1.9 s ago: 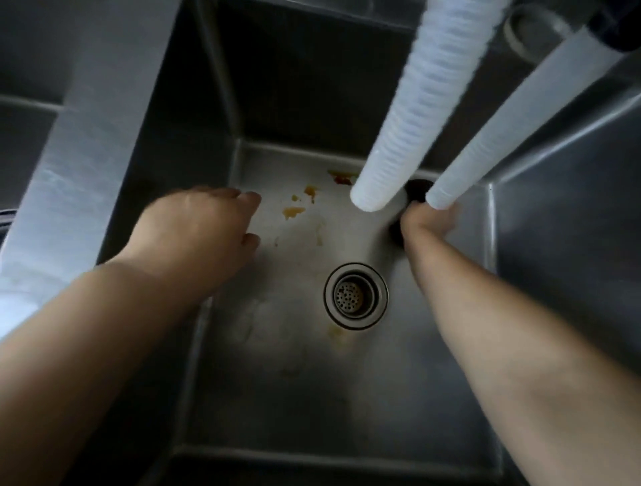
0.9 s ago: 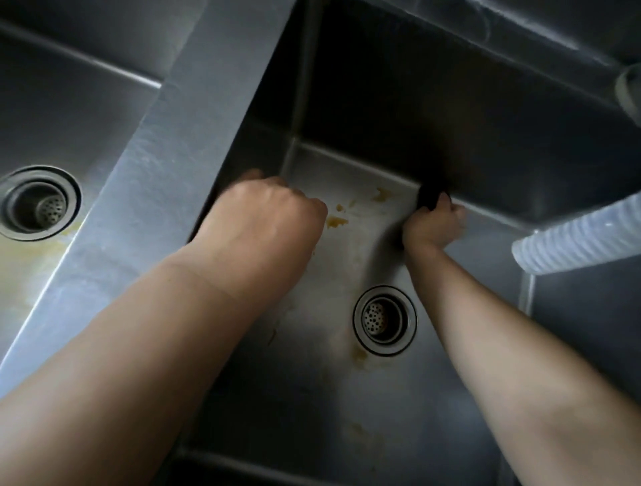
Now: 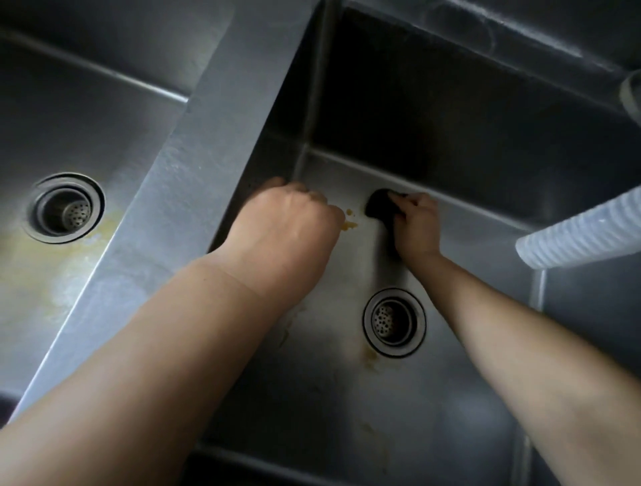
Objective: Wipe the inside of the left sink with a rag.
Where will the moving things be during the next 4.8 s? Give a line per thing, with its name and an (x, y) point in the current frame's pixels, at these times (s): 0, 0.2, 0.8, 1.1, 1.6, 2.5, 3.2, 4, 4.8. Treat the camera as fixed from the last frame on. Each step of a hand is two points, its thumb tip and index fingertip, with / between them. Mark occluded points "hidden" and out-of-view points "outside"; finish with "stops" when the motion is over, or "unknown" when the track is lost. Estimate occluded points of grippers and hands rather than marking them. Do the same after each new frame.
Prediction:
dark brown rag: (384, 204) (373, 192) (352, 255) (356, 181) (327, 272) (302, 229) (282, 389) (252, 354) (299, 416)
left hand: (327, 226)/(332, 222) (328, 226)/(345, 208) (301, 190)/(318, 183) (295, 186)/(321, 180) (291, 176)/(319, 180) (295, 178)/(315, 181) (295, 172)/(317, 177) (297, 169)/(320, 170) (292, 171)/(313, 176)
right hand: (396, 212)/(390, 196) (382, 201)/(376, 180) (363, 256)/(349, 248) (370, 183)/(368, 165) (341, 276)/(319, 266) (295, 243)/(287, 228) (267, 416)/(268, 389) (250, 376)/(234, 347) (307, 428)/(290, 428)

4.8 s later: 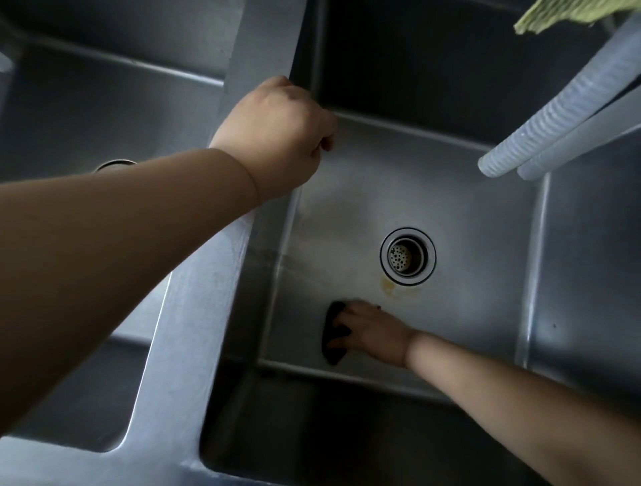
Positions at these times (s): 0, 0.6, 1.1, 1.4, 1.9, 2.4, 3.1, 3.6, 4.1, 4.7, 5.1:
dark brown rag: (335, 332) (361, 285) (387, 351) (413, 279) (345, 350) (290, 350) (400, 375) (430, 289) (415, 350) (443, 348) (453, 246)
left hand: (310, 131)/(327, 133) (313, 132)/(326, 131) (312, 134)/(324, 135) (314, 132)/(325, 133) (314, 133)/(323, 134) (314, 135)/(323, 135) (343, 156)/(327, 143) (354, 173)/(332, 140) (397, 286)/(396, 265) (377, 299)/(404, 272) (379, 299)/(404, 273)
right hand: (342, 339)/(328, 341) (369, 294)/(353, 280) (384, 367)/(379, 350) (430, 289)/(417, 272) (368, 379)/(351, 349) (299, 367)/(285, 361) (403, 383)/(401, 377) (440, 294)/(425, 280) (427, 365)/(406, 335) (449, 350)/(436, 337) (469, 248)/(449, 227)

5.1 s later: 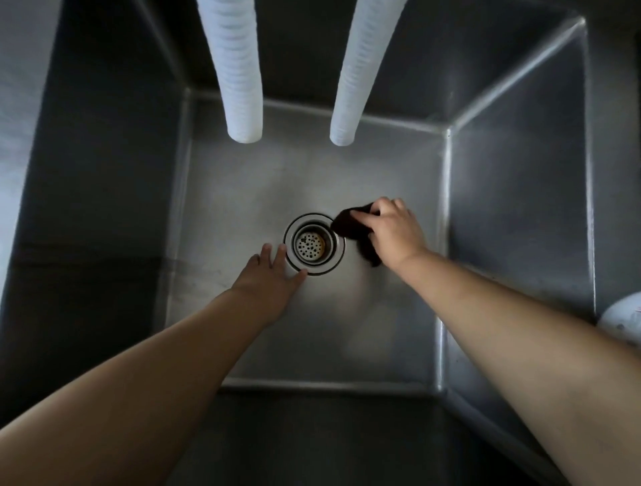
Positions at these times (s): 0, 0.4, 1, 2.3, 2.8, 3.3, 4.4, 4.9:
dark brown rag: (356, 226) (353, 306) (374, 281) (442, 303) (439, 369) (448, 183) (407, 136) (305, 117)
left hand: (275, 294)/(305, 262) (271, 302)/(306, 263) (268, 306)/(309, 265) (286, 289)/(309, 263) (285, 288)/(308, 263) (284, 290)/(309, 262) (279, 292)/(305, 260) (210, 250)/(217, 221)
right hand: (372, 227)/(349, 207) (366, 335)/(351, 299) (389, 290)/(380, 285) (440, 318)/(437, 308) (448, 390)/(442, 373) (458, 182)/(455, 181) (381, 147)/(406, 131) (287, 144)/(307, 114)

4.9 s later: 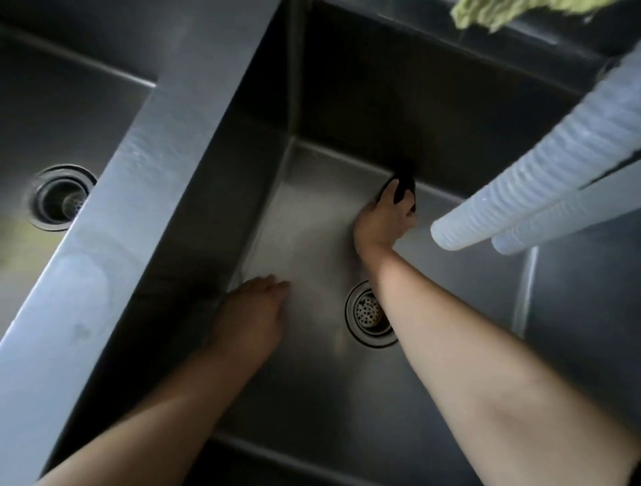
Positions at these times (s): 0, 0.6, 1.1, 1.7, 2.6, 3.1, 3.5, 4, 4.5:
dark brown rag: (400, 188) (345, 216) (493, 274) (338, 192) (501, 255) (305, 208) (391, 246) (450, 289) (313, 255)
left hand: (285, 302)/(294, 271) (298, 330)/(309, 289) (298, 336)/(318, 294) (272, 325)/(284, 283) (275, 335)/(290, 290) (276, 330)/(289, 291) (281, 331)/(291, 294) (274, 318)/(277, 287) (254, 298)/(259, 266)
right hand: (374, 209)/(401, 186) (352, 236)/(343, 207) (491, 297)/(501, 277) (331, 218)/(331, 187) (503, 279)/(507, 254) (312, 243)/(308, 213) (403, 276)/(395, 242) (439, 319)/(455, 284) (321, 286)/(313, 250)

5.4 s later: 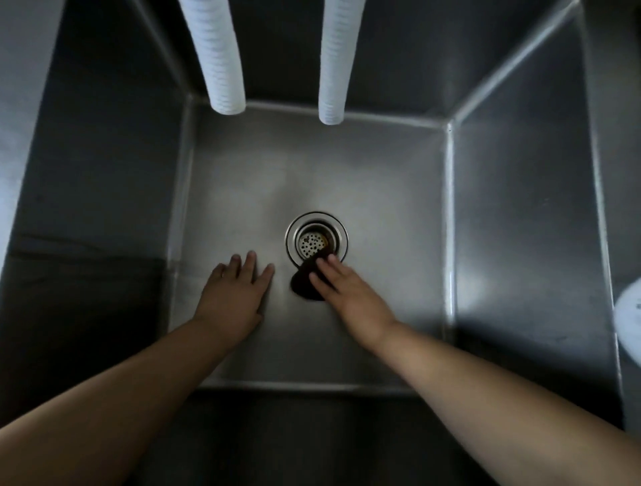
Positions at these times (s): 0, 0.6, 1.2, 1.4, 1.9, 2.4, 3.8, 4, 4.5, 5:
dark brown rag: (311, 278) (415, 252) (213, 297) (219, 333) (411, 299) (217, 339) (351, 181) (366, 156) (333, 227) (314, 238)
left hand: (262, 308)/(271, 255) (257, 308)/(271, 257) (178, 254)/(191, 215) (185, 265)/(199, 229) (198, 274)/(212, 240) (190, 272)/(206, 240) (285, 281)/(303, 246) (279, 282)/(301, 247) (287, 276)/(306, 240) (289, 272)/(307, 244)
right hand: (337, 300)/(314, 276) (420, 291)/(421, 244) (228, 352)/(203, 322) (255, 360)/(224, 347) (406, 344)/(405, 295) (244, 367)/(212, 346) (379, 209)/(347, 168) (391, 187)/(366, 144) (354, 249)/(336, 230) (318, 260)/(314, 249)

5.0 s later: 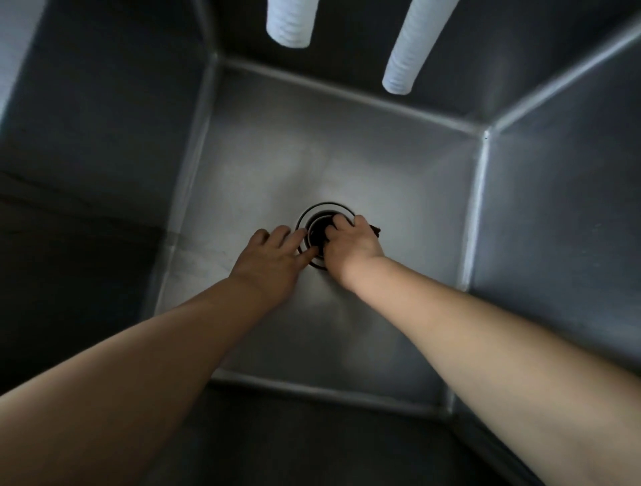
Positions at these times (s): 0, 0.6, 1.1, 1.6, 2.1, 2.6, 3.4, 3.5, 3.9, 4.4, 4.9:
dark brown rag: (329, 231) (327, 233) (326, 232) (332, 226) (340, 239) (377, 205) (378, 255) (357, 279) (350, 349) (447, 141) (439, 247)
left hand: (298, 264)/(320, 236) (293, 266)/(316, 238) (292, 268)/(319, 238) (291, 271)/(320, 239) (288, 268)/(320, 237) (291, 266)/(309, 226) (241, 262)/(227, 206) (236, 272)/(224, 219) (215, 296)/(212, 234) (278, 256)/(282, 201) (254, 283)/(269, 239)
right hand: (329, 255)/(325, 243) (330, 245)/(318, 226) (331, 242)/(326, 237) (325, 253)/(321, 239) (362, 246)/(341, 237) (370, 225)/(371, 192) (387, 264)/(368, 233) (366, 289)/(346, 254) (381, 369)/(348, 353) (461, 143)/(450, 136) (446, 250)/(434, 242)

